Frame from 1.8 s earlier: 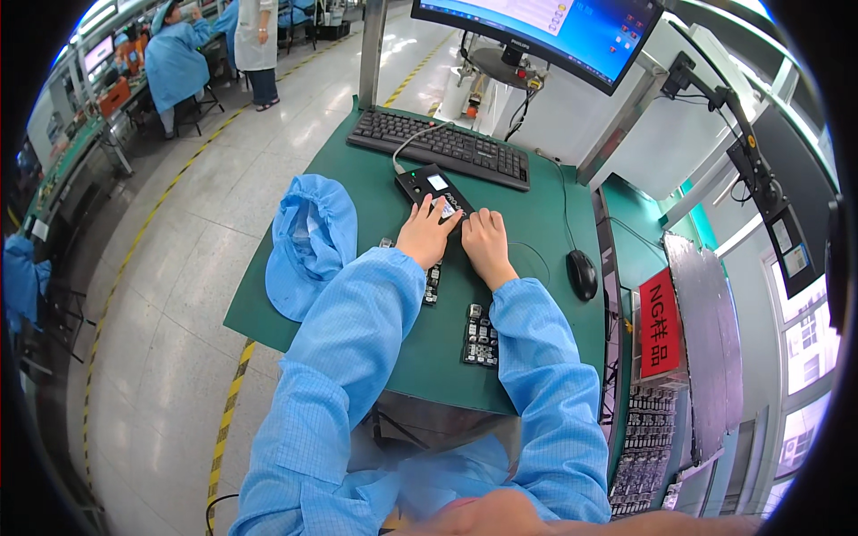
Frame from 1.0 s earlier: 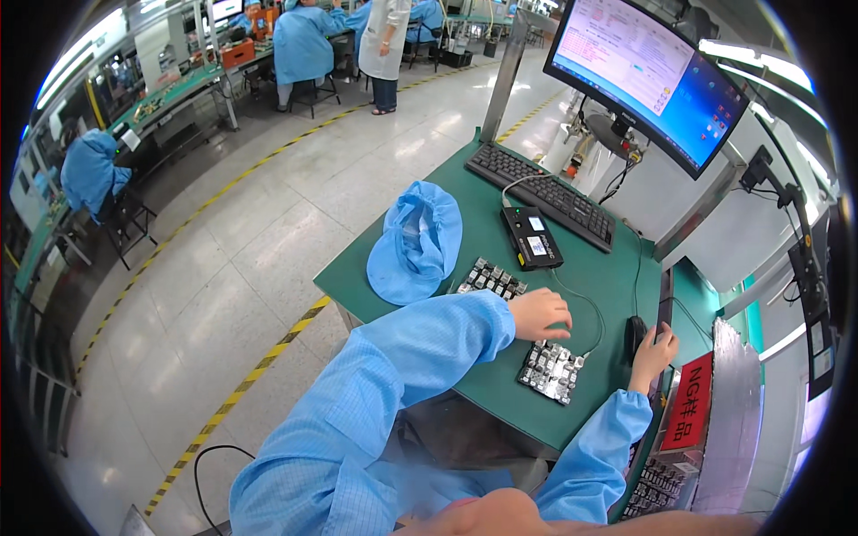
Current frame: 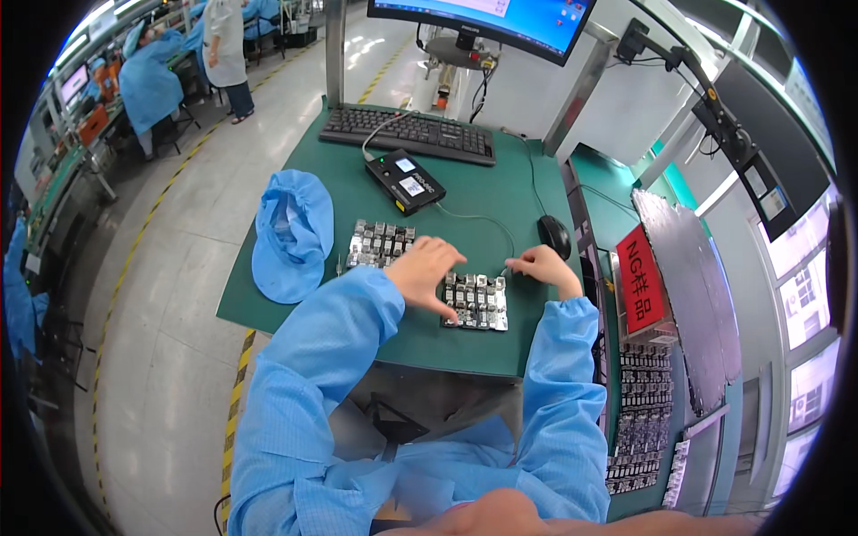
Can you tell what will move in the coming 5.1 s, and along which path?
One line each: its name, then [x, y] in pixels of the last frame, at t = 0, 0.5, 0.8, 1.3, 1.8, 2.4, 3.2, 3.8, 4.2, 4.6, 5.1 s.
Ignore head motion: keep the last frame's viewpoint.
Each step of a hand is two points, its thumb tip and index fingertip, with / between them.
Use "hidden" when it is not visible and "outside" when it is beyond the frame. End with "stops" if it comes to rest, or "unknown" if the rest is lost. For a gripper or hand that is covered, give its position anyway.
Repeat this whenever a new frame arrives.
thin yellow-green test cable: [496, 222] [502, 195] [495, 191] [501, 193] [501, 199] hidden hidden hidden hidden [497, 213] [516, 220]
left hand: [453, 320]/[465, 257] [472, 332]/[485, 276] [468, 312]/[475, 260] [463, 288]/[458, 273] [465, 292]/[460, 284] [394, 290]/[389, 279] [283, 303]/[278, 287] [294, 308]/[292, 294] [275, 330]/[270, 314] [304, 305]/[300, 299] [488, 228]/[488, 225]
right hand: [508, 260]/[520, 269] [507, 259]/[510, 254] [496, 255]/[494, 249] [510, 239]/[511, 229] [519, 237]/[516, 230] [533, 231]/[532, 221] [239, 215]/[236, 208] [193, 257]/[186, 252] [544, 245]/[542, 241] [522, 238]/[520, 238] [513, 237]/[510, 248]

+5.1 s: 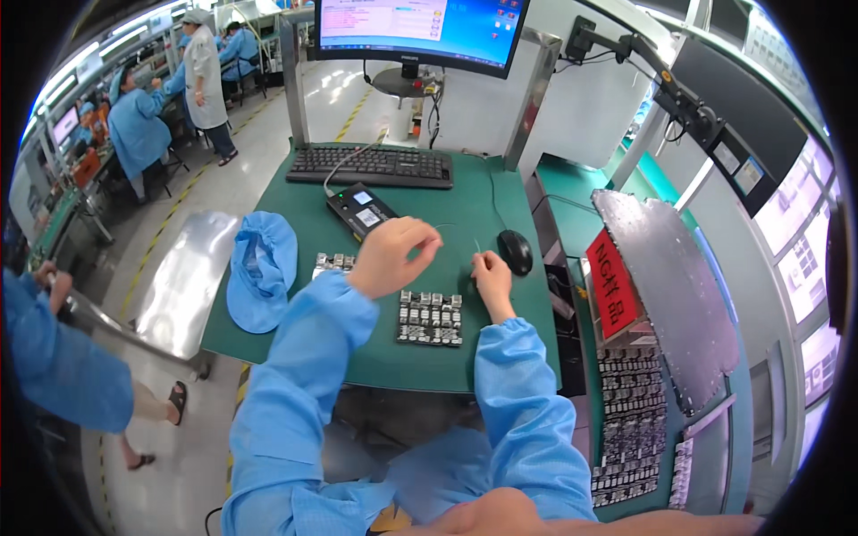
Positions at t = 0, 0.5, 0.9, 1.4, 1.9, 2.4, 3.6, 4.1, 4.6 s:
thin yellow-green test cable: [472, 239] [441, 229] [454, 215] [452, 220] [453, 231] [456, 243] [434, 237] [454, 243] [450, 236]
left hand: [431, 249]/[430, 246] [416, 281]/[411, 279] [383, 258]/[382, 253] [349, 258]/[346, 245] [351, 268]/[333, 241] [449, 261]/[444, 258] [405, 260]/[403, 258] [426, 274]/[425, 270] [427, 269]/[429, 269]
right hand: [475, 255]/[474, 266] [459, 242]/[456, 257] [471, 239]/[464, 248] [468, 240]/[462, 254] [461, 254]/[459, 264] [467, 265]/[465, 265] [453, 275]/[455, 273] [467, 261]/[473, 268] [464, 260]/[462, 263]

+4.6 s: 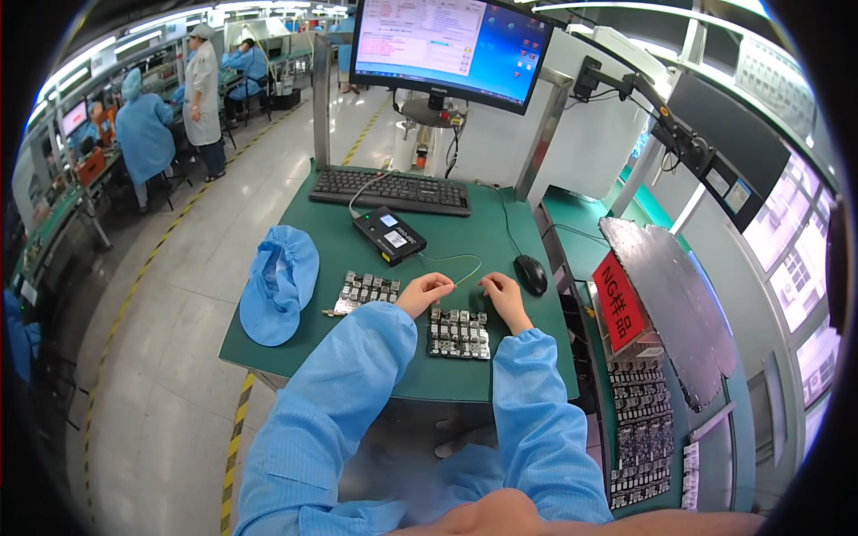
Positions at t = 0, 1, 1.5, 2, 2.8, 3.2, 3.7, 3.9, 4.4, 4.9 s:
thin yellow-green test cable: [473, 257] [470, 252] [467, 245] [465, 243] [457, 241] [456, 239] [463, 240] [465, 241] stops
circuit board panel with metal connectors: [459, 334] [459, 334] [459, 334] [463, 324] [472, 308] [469, 313] [462, 320] [463, 320] [458, 329] [457, 330]
left hand: [451, 288]/[452, 288] [448, 284]/[448, 286] [446, 283]/[447, 285] [444, 283]/[444, 284] [432, 283]/[432, 284] [438, 282]/[438, 285] [444, 288]/[442, 289] [445, 289]/[442, 290] [447, 292]/[442, 291] [455, 295]/[449, 294]
right hand: [483, 281]/[480, 284] [466, 298]/[477, 305] [464, 299]/[475, 304] [470, 290]/[478, 296] [464, 294]/[470, 286] [470, 298]/[472, 289] [465, 302]/[466, 294] [465, 299]/[466, 295] [457, 301]/[461, 296] [453, 303]/[456, 297]

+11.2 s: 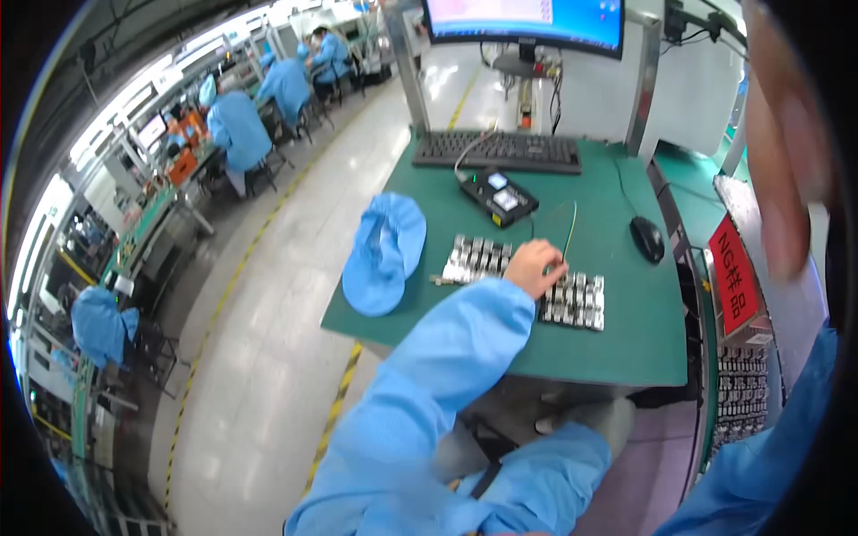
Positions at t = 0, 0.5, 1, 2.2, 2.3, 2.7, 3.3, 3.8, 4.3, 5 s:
thin yellow-green test cable: [574, 204] [577, 206] [578, 209] [587, 207] [579, 201] [591, 214] [576, 210] [577, 217] [573, 211] [581, 213]
left hand: [566, 267]/[558, 265] [570, 275]/[562, 271] [572, 278]/[565, 274] [573, 267]/[566, 263] [574, 265]/[567, 261] [575, 272]/[570, 267] [566, 272]/[559, 269] [563, 277]/[556, 274] [559, 278]/[553, 274] [564, 285]/[556, 283]

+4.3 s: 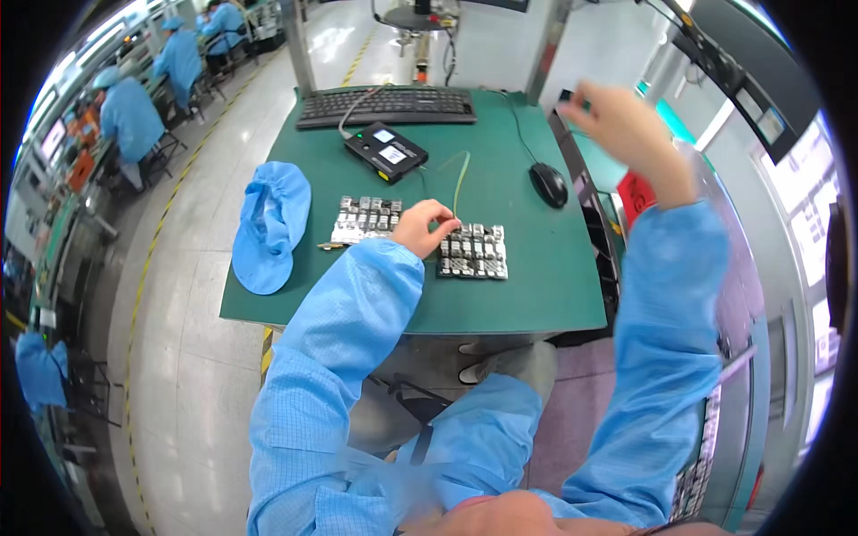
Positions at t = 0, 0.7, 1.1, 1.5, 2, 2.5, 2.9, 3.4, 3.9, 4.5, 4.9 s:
thin yellow-green test cable: [466, 154] [475, 155] [475, 160] [470, 160] [474, 160] [474, 162] [470, 150] [480, 160] [479, 159] [449, 147] [468, 157]
right hand: [570, 110]/[588, 107] [535, 180]/[549, 163] [539, 189]/[549, 169] [540, 185]/[548, 166] [540, 173]/[546, 158] [540, 176]/[545, 163] [539, 179]/[543, 163] [544, 175]/[552, 162] [540, 176]/[544, 160] [539, 178]/[543, 163] unknown

